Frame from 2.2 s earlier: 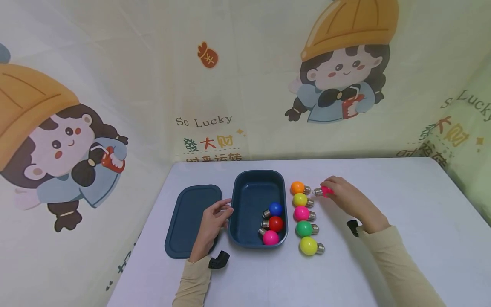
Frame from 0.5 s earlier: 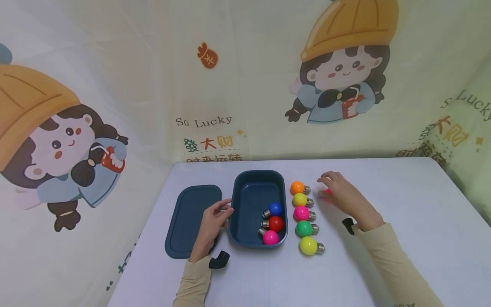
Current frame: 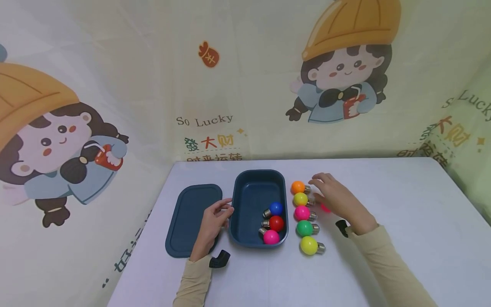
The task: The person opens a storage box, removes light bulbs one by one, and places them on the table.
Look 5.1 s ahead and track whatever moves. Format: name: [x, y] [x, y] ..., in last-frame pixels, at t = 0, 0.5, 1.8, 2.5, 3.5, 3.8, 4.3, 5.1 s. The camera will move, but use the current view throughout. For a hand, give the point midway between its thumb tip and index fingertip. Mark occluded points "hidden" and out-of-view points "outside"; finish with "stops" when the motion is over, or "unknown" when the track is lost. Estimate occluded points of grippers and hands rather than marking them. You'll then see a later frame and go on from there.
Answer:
blue light bulb: [275, 209] [275, 209] [272, 208] [271, 206] [270, 202] [276, 201] [289, 198] [311, 203]
right hand: [313, 192] [301, 193] [271, 209] [268, 210] [270, 207] [275, 205] [289, 204] [310, 207]

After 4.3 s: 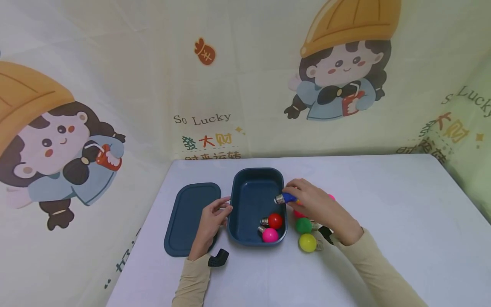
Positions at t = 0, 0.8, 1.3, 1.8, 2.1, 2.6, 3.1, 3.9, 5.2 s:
blue light bulb: [288, 197] [310, 201] [318, 202] [323, 203] [326, 203] [332, 204] [332, 203] [333, 202] [331, 208]
right hand: [287, 203] [309, 205] [318, 207] [321, 207] [324, 207] [331, 209] [333, 207] [335, 206] [319, 202]

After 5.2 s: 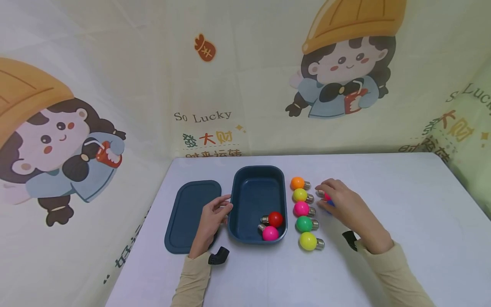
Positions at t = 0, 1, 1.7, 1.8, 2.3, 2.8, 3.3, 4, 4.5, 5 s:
red light bulb: [274, 219] [274, 219] [274, 219] [272, 218] [270, 216] [267, 215] [267, 210] [283, 205] [297, 205] [312, 209]
right hand: [319, 200] [287, 212] [270, 218] [269, 219] [268, 221] [266, 220] [267, 217] [284, 212] [298, 212] [313, 215]

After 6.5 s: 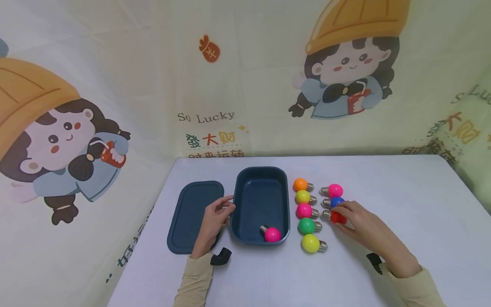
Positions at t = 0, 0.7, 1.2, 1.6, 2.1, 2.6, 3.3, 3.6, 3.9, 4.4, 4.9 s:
right hand: [337, 223] [340, 225] [334, 222] [325, 218] [306, 219] [284, 218] [272, 226] [269, 231] [266, 234] stops

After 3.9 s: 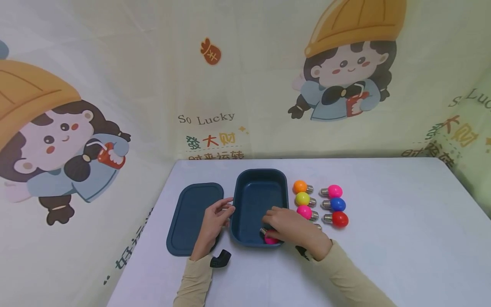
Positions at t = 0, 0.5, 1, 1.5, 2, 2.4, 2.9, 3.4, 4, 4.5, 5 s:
pink light bulb: [270, 237] [270, 233] [268, 231] [268, 227] [274, 222] [287, 217] [311, 218] [328, 223] [336, 227] [339, 231] [339, 232]
right hand: [265, 235] [265, 237] [264, 237] [264, 234] [270, 230] [284, 224] [309, 224] [325, 231] [334, 236] [335, 237] [337, 240]

